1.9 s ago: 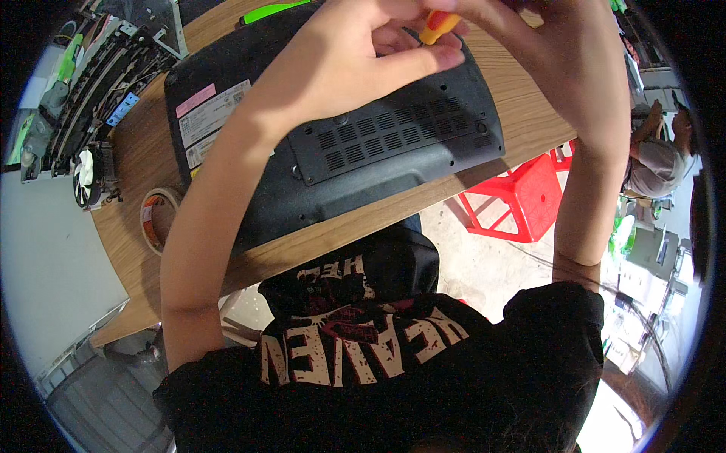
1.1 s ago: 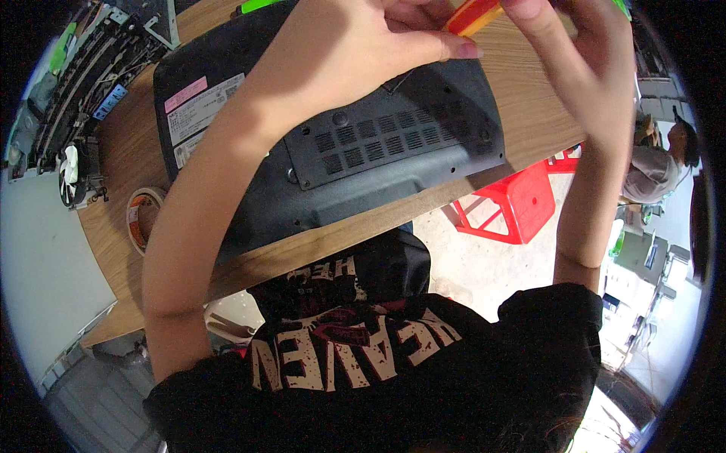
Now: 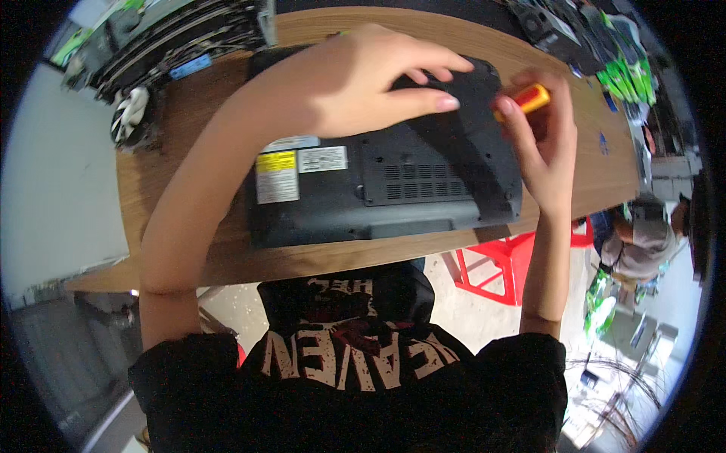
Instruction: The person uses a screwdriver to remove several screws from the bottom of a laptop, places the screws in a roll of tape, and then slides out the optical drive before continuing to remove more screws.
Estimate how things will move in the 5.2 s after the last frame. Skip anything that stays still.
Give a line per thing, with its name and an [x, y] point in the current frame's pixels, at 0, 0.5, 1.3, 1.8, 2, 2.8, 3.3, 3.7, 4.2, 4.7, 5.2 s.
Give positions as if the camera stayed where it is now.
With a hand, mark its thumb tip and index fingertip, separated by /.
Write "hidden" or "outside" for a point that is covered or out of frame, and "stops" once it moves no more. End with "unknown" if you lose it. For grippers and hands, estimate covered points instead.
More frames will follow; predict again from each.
yellow and red screwdriver: [506, 110] [309, 132] [211, 166] [416, 174] [463, 204] [517, 253] [518, 247] [553, 238] [566, 226] [585, 188] [576, 171]
small black screw: hidden hidden hidden [261, 200] [310, 207] [443, 184] [449, 187] [478, 209] [503, 220] [509, 167] [497, 158]
left hand: [430, 99]/[449, 71] [165, 232]/[162, 220] [161, 248]/[159, 240] [236, 224]/[226, 184] [293, 221]/[294, 193] [422, 189]/[433, 185] [451, 199]/[454, 193] [460, 234]/[460, 209] [453, 237]/[450, 222] [444, 236]/[447, 219] [431, 252]/[437, 225]
right hand: [500, 100]/[519, 76] [333, 111]/[333, 79] [215, 173]/[216, 151] [463, 168]/[462, 144] [515, 205]/[507, 181] [535, 276]/[552, 269] [545, 263]/[551, 255] [582, 243]/[577, 245] [599, 227]/[588, 219] [622, 188]/[611, 185] [609, 164]/[600, 162]

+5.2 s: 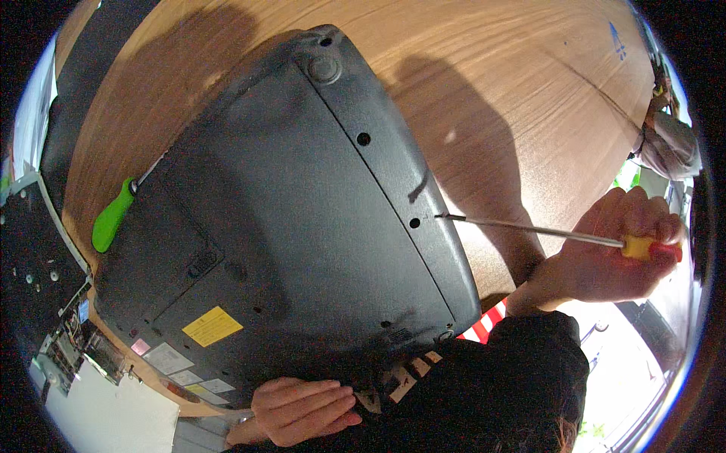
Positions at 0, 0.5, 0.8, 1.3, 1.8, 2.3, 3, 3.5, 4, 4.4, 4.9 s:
yellow and red screwdriver: [607, 241] [591, 285] [577, 316] [541, 369] [559, 385] [560, 438] [587, 251] [607, 316] [613, 273] [585, 236] [595, 275]
small black screw: [440, 215] [424, 218] [420, 218] [405, 240] hidden hidden hidden hidden hidden hidden hidden
left hand: [353, 414]/[347, 401] [357, 413]/[351, 400] [358, 412]/[354, 400] [361, 408]/[357, 397] [358, 397]/[355, 393] [346, 416]/[348, 418] [571, 198]/[553, 133] [565, 234]/[573, 159] [565, 223]/[558, 162] [579, 237]/[571, 157] [557, 224]/[539, 172]
right hand: [672, 266]/[658, 246] [659, 335]/[645, 306] [608, 411]/[635, 336] [521, 421]/[600, 380] outside/[682, 250] unknown

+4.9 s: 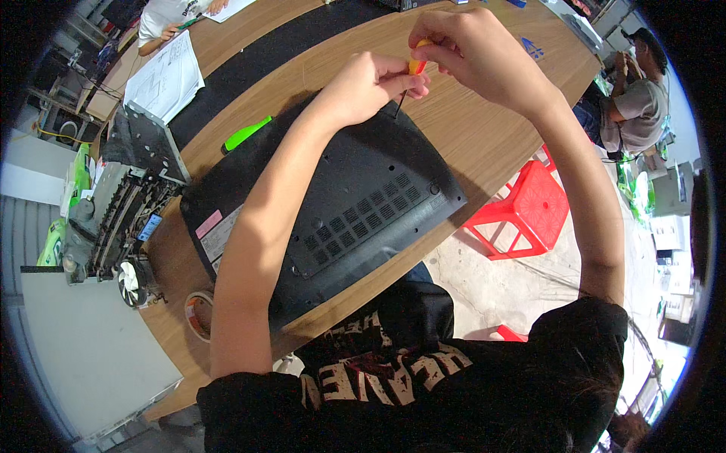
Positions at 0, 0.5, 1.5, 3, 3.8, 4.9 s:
yellow and red screwdriver: [415, 70] [407, 75] [262, 274] [337, 280] [387, 185] [347, 173]
small black screw: hidden hidden hidden [250, 311] [273, 231] [271, 229]
left hand: [419, 82]/[420, 83] [325, 93]/[336, 53] [237, 326]/[182, 307] [246, 323]/[232, 311] [267, 233]/[265, 208] [276, 237]/[264, 225]
right hand: [421, 49]/[416, 42] [402, 53]/[404, 48] [239, 286]/[272, 232] [347, 277]/[361, 256] [411, 158]/[416, 153] [355, 143]/[371, 137]

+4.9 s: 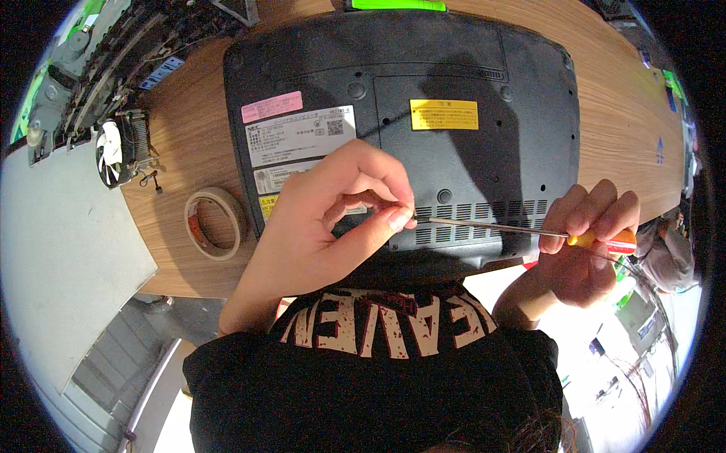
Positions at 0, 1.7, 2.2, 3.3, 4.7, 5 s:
yellow and red screwdriver: [556, 234] [501, 149] [455, 95] [454, 82] [472, 97] [450, 71]
small black screw: [413, 217] [380, 113] [353, 107] hidden hidden hidden
left hand: [397, 212]/[395, 192] [375, 209]/[396, 164] [378, 203]/[390, 161] [457, 73]/[450, 39] [437, 101]/[456, 45] [409, 58]/[413, 13]
right hand: [606, 257]/[601, 228] [521, 178]/[540, 155] [435, 170]/[482, 82] [496, 80]/[534, 47] [547, 199]/[578, 95] [527, 79]/[543, 41]

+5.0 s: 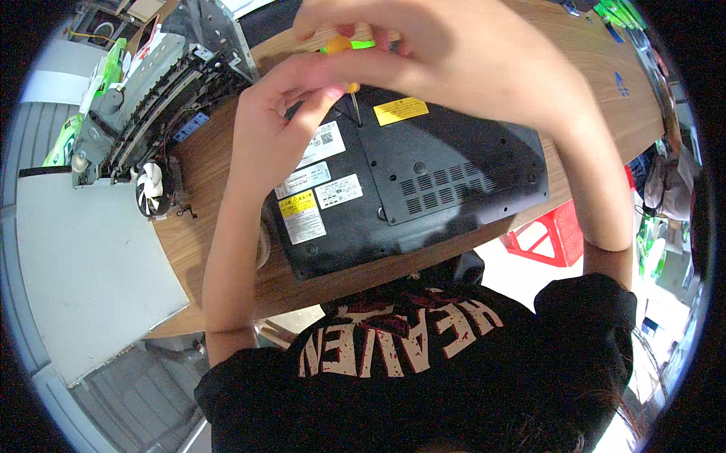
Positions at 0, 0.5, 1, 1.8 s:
yellow and red screwdriver: [352, 87] [358, 93] [349, 58] [410, 56]
left hand: [343, 92]/[339, 64] [351, 93]/[351, 67] [359, 153]/[348, 111] [364, 170]/[361, 116]
right hand: [341, 65]/[367, 43] [348, 77]/[377, 36] [336, 75]/[332, 40] [410, 18]/[445, 11]

